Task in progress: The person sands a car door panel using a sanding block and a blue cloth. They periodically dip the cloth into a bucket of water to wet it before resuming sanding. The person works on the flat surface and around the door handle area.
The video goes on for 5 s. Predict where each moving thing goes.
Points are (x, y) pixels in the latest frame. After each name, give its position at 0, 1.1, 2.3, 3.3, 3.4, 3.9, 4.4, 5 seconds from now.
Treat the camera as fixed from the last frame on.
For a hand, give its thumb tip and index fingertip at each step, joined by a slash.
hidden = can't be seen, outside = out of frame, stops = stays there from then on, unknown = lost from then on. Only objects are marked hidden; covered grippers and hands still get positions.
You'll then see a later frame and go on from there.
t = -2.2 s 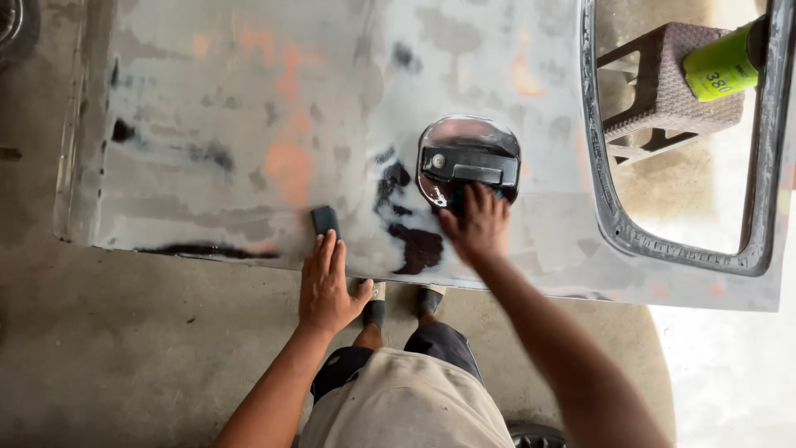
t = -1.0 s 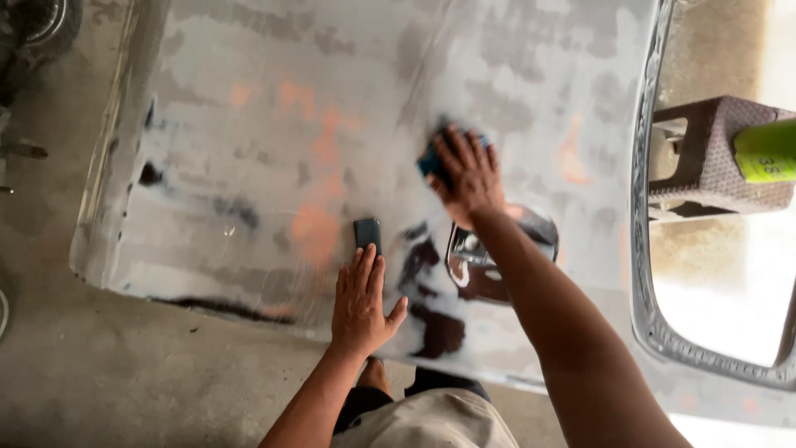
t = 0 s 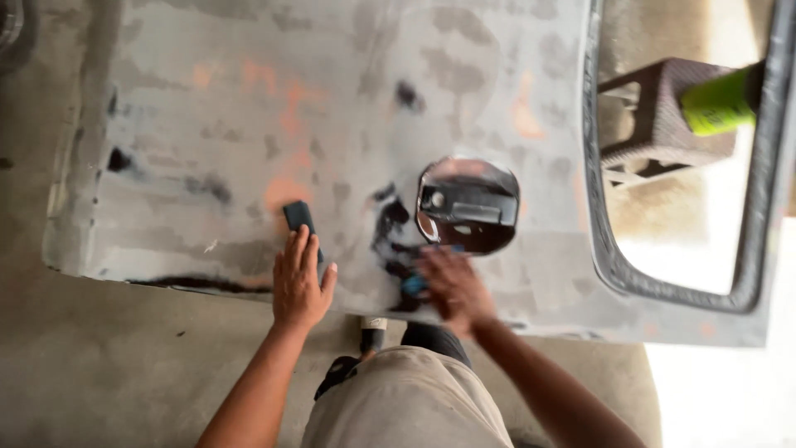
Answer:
dark sanding block: (298, 220) (382, 260) (528, 306) (521, 292) (500, 278) (408, 283) (322, 232) (377, 190)
blue cloth: (429, 275) (577, 270) (574, 258) (573, 258) (574, 257) (537, 237) (491, 248) (493, 249)
left hand: (332, 268)/(312, 238) (410, 296)/(387, 260) (532, 367)/(525, 322) (508, 333)/(501, 291) (505, 327)/(498, 286) (414, 338)/(404, 291) (363, 277)/(342, 241) (397, 263)/(384, 216)
right hand: (426, 297)/(420, 259) (565, 275)/(591, 249) (561, 265)/(587, 238) (560, 265)/(587, 238) (562, 264)/(589, 237) (513, 242)/(546, 219) (474, 264)/(487, 230) (475, 264)/(489, 230)

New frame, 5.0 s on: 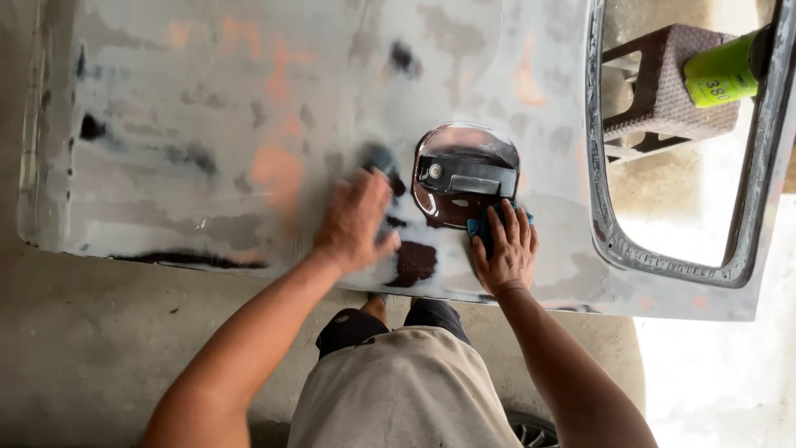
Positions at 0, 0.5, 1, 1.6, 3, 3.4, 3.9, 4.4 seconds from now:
dark sanding block: (377, 164) (412, 216) (429, 253) (348, 229) (534, 273) (522, 240) (563, 201) (583, 191)
blue cloth: (495, 225) (494, 224) (496, 226) (497, 226) (453, 256) (409, 238) (349, 158) (528, 146)
left hand: (397, 240)/(383, 192) (422, 283)/(431, 231) (406, 317)/(424, 272) (364, 287)/(358, 248) (458, 255)/(455, 240) (403, 238)/(386, 212) (382, 175)/(356, 137) (554, 183)/(556, 145)
right hand: (476, 241)/(491, 206) (475, 241)/(491, 207) (475, 241)/(490, 207) (476, 241)/(490, 207) (524, 274)/(534, 232) (515, 282)/(515, 256) (542, 234)/(548, 214) (568, 218)/(572, 203)

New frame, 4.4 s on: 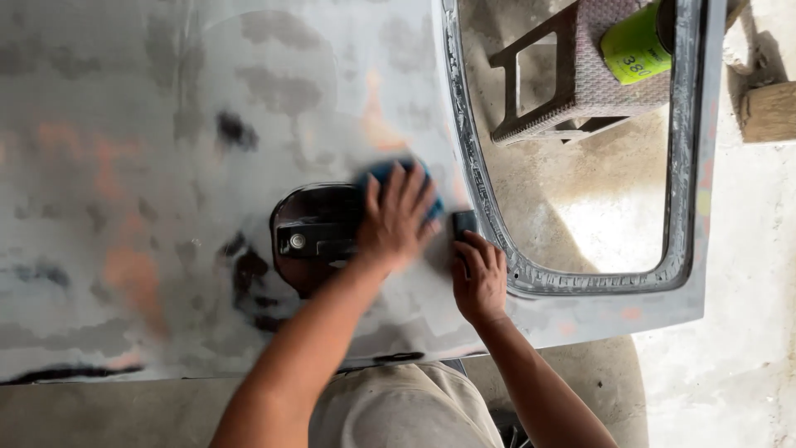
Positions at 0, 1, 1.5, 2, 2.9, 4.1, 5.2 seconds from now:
dark sanding block: (464, 230) (468, 270) (446, 208) (285, 171) (260, 155) (417, 42) (317, 146)
blue cloth: (400, 189) (446, 156) (199, 148) (180, 158) (190, 117) stops
left hand: (435, 224)/(431, 183) (452, 182)/(470, 158) (230, 155)/(199, 131) (214, 158)/(181, 135) (227, 130)/(190, 94) stops
right hand: (455, 260)/(456, 244) (465, 301)/(467, 279) (428, 257)/(447, 217) (291, 232)/(293, 180) (286, 205)/(284, 153) (358, 98)/(382, 58) (319, 210)/(324, 158)

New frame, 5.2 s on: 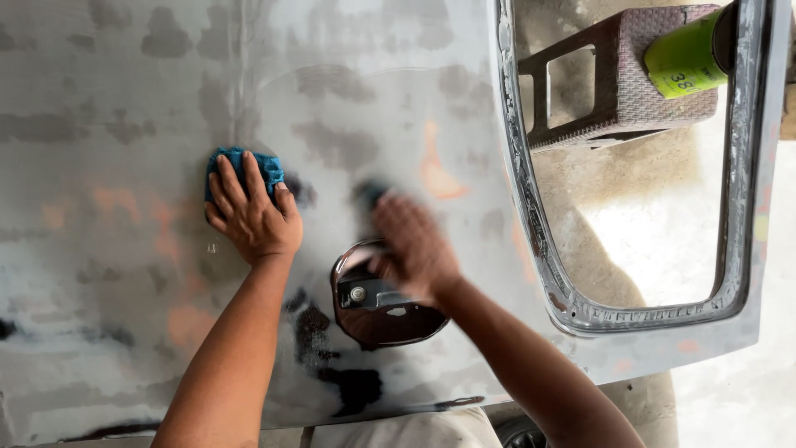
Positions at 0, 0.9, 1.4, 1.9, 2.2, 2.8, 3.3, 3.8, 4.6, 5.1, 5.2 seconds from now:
dark sanding block: (373, 197) (415, 217) (356, 214) (322, 179) (350, 90) (222, 159) (345, 76) (428, 127) (438, 129) (357, 98) (266, 181)
blue cloth: (245, 177) (251, 176) (244, 177) (244, 177) (184, 203) (179, 202) (181, 205) (228, 84) (179, 208) (212, 246) (211, 246)
left hand: (279, 185)/(243, 153) (284, 184)/(250, 155) (281, 185)/(246, 154) (281, 191)/(248, 159) (224, 207)/(188, 180) (220, 210)/(182, 183) (221, 210)/(182, 182) (268, 99)/(237, 61) (213, 216)/(181, 189) (250, 257)/(227, 224) (250, 258)/(225, 225)
right hand: (376, 260)/(380, 207) (417, 264)/(440, 216) (378, 274)/(368, 224) (343, 235)/(329, 184) (338, 153)/(354, 103) (259, 212)/(229, 175) (343, 135)/(352, 90) (396, 177)/(432, 133) (398, 175)/(441, 134) (344, 160)/(364, 108) (288, 238)/(272, 194)

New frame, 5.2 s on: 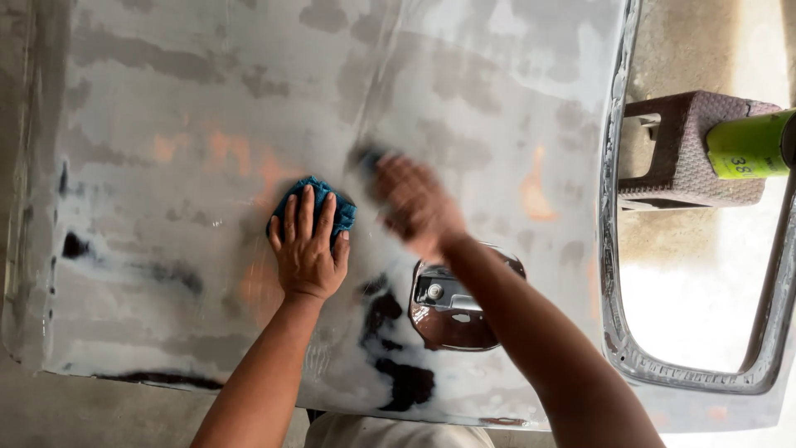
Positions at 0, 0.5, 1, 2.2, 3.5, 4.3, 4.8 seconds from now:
dark sanding block: (372, 162) (341, 163) (362, 110) (373, 224) (554, 129) (493, 183) (417, 182)
right hand: (377, 221)/(372, 176) (406, 137)/(417, 91) (382, 161)/(372, 120) (396, 278)/(379, 232) (506, 160)/(546, 135) (478, 233)/(498, 191) (432, 235)/(415, 205)

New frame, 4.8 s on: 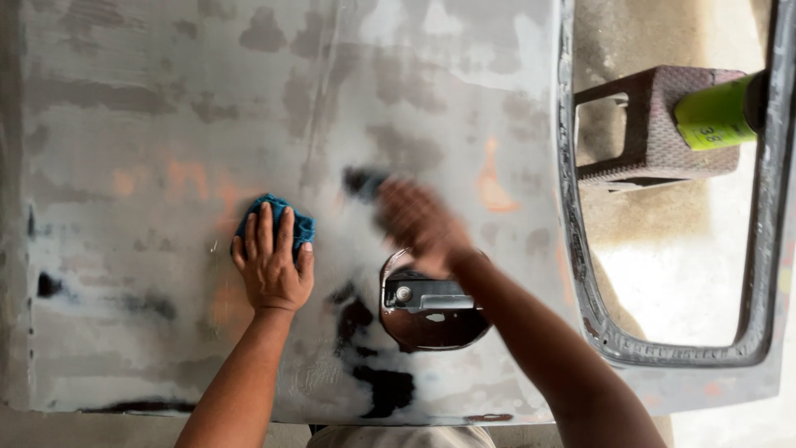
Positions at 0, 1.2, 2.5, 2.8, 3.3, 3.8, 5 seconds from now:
dark sanding block: (373, 188) (489, 87) (545, 277) (537, 231) (536, 224) (536, 225) (378, 196)
blue cloth: (276, 227) (274, 226) (480, 252) (443, 123) (512, 80) (478, 67) (294, 169)
left hand: (306, 242)/(286, 208) (307, 241)/(290, 208) (476, 285)/(496, 257) (464, 148)/(454, 113) (537, 108)/(530, 70) (488, 95)/(485, 56) (320, 183)/(292, 155)
right hand: (395, 239)/(372, 211) (455, 121)/(490, 94) (520, 323)/(544, 287) (510, 279)/(537, 242) (507, 275)/(534, 235) (508, 275)/(534, 234) (379, 255)/(376, 206)

